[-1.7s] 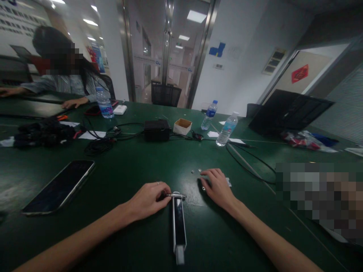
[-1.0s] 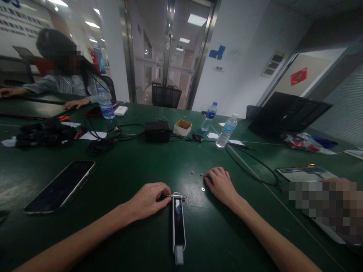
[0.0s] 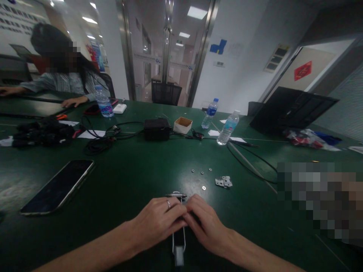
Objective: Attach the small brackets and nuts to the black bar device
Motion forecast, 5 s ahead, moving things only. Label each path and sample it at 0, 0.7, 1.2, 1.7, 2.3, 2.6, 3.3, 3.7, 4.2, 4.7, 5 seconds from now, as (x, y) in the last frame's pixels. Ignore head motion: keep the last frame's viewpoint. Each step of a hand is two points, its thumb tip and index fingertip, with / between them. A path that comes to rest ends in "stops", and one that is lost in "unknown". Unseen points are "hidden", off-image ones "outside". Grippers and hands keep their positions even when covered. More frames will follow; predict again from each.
left hand: (186, 221)/(185, 216) (179, 210)/(181, 209) (166, 196)/(169, 194) (166, 199)/(168, 198) (165, 198)/(168, 197) (167, 198)/(170, 197) (169, 197)/(171, 197) stops
right hand: (185, 213)/(183, 220) (184, 212)/(179, 213) (190, 196)/(187, 194) (189, 197)/(185, 196) stops

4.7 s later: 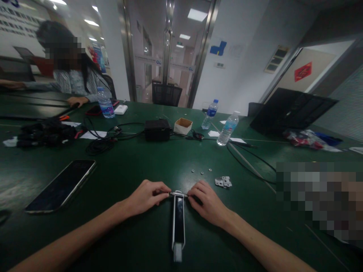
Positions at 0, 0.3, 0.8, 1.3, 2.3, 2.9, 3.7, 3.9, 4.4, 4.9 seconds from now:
right hand: (190, 197)/(186, 197) (190, 197)/(187, 197) (190, 197)/(186, 197) (190, 197)/(186, 198) (189, 197)/(186, 197) (210, 176)/(207, 168) (206, 180)/(202, 175) (205, 179)/(202, 177) (210, 181)/(204, 175) (221, 176)/(218, 178)

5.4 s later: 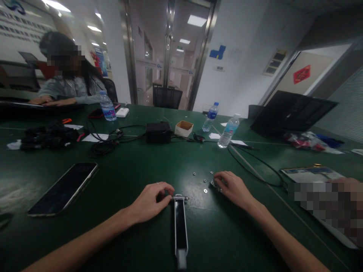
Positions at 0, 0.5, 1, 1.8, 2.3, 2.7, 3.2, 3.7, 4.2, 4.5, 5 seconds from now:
small metal bracket: (216, 185) (196, 217) (161, 198) (162, 202) (163, 200) (165, 199) (167, 199) stops
small metal bracket: (219, 187) (219, 187) (219, 187) (213, 187) (197, 204) (196, 202) (200, 199) (198, 202) (196, 204) stops
left hand: (171, 197)/(175, 194) (192, 232)/(190, 217) (165, 193)/(167, 187) (165, 197)/(167, 195) (167, 197)/(167, 194) (168, 194)/(169, 193) (170, 193)/(171, 193) stops
right hand: (217, 179)/(214, 179) (201, 210)/(198, 211) (210, 183)/(210, 177) (208, 188)/(208, 183) (196, 202)/(195, 197) (197, 202)/(192, 194) (200, 202)/(196, 193) (198, 205)/(194, 202) (196, 208)/(192, 203) (195, 208)/(193, 205) (192, 204)/(191, 205)

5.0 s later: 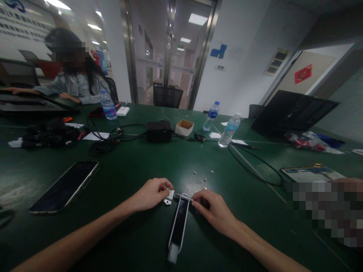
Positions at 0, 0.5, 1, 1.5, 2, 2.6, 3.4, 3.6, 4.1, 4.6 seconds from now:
black bar device with silver frame: (179, 224) (179, 225) (179, 226) (181, 228) (182, 230) (183, 231) stops
small metal bracket: (169, 197) (169, 197) (169, 196) (170, 203) (171, 205) (171, 207) stops
left hand: (171, 191)/(174, 191) (171, 190)/(174, 190) (171, 191)/(174, 189) (173, 197)/(175, 199) (174, 200)/(174, 202) stops
right hand: (193, 202)/(192, 203) (193, 203)/(192, 204) (193, 203)/(191, 203) (192, 203)/(191, 204) (196, 206)/(192, 203) (193, 206)/(191, 203) (198, 193)/(195, 188) (204, 186)/(200, 180) (210, 183)/(208, 184) (198, 207)/(196, 206)

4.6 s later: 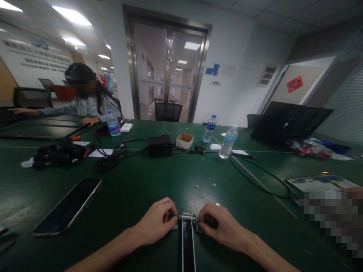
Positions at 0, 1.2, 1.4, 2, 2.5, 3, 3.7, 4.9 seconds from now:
right hand: (202, 225)/(200, 223) (199, 219)/(198, 219) (199, 218)/(198, 219) (200, 220)/(198, 219) (200, 216)/(200, 217) (200, 217)/(199, 218) (201, 221)/(199, 217) (201, 221)/(201, 220)

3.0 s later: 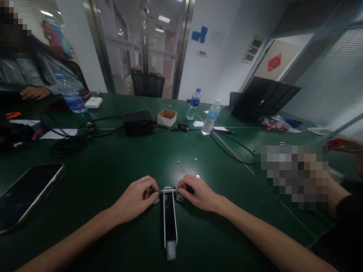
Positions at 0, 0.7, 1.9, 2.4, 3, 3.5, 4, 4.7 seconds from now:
right hand: (179, 190)/(179, 191) (180, 194)/(178, 191) (180, 194)/(180, 192) (180, 193)/(180, 193) (179, 190)/(180, 191) (180, 188)/(179, 192) (182, 184)/(179, 185) (195, 168)/(189, 166)

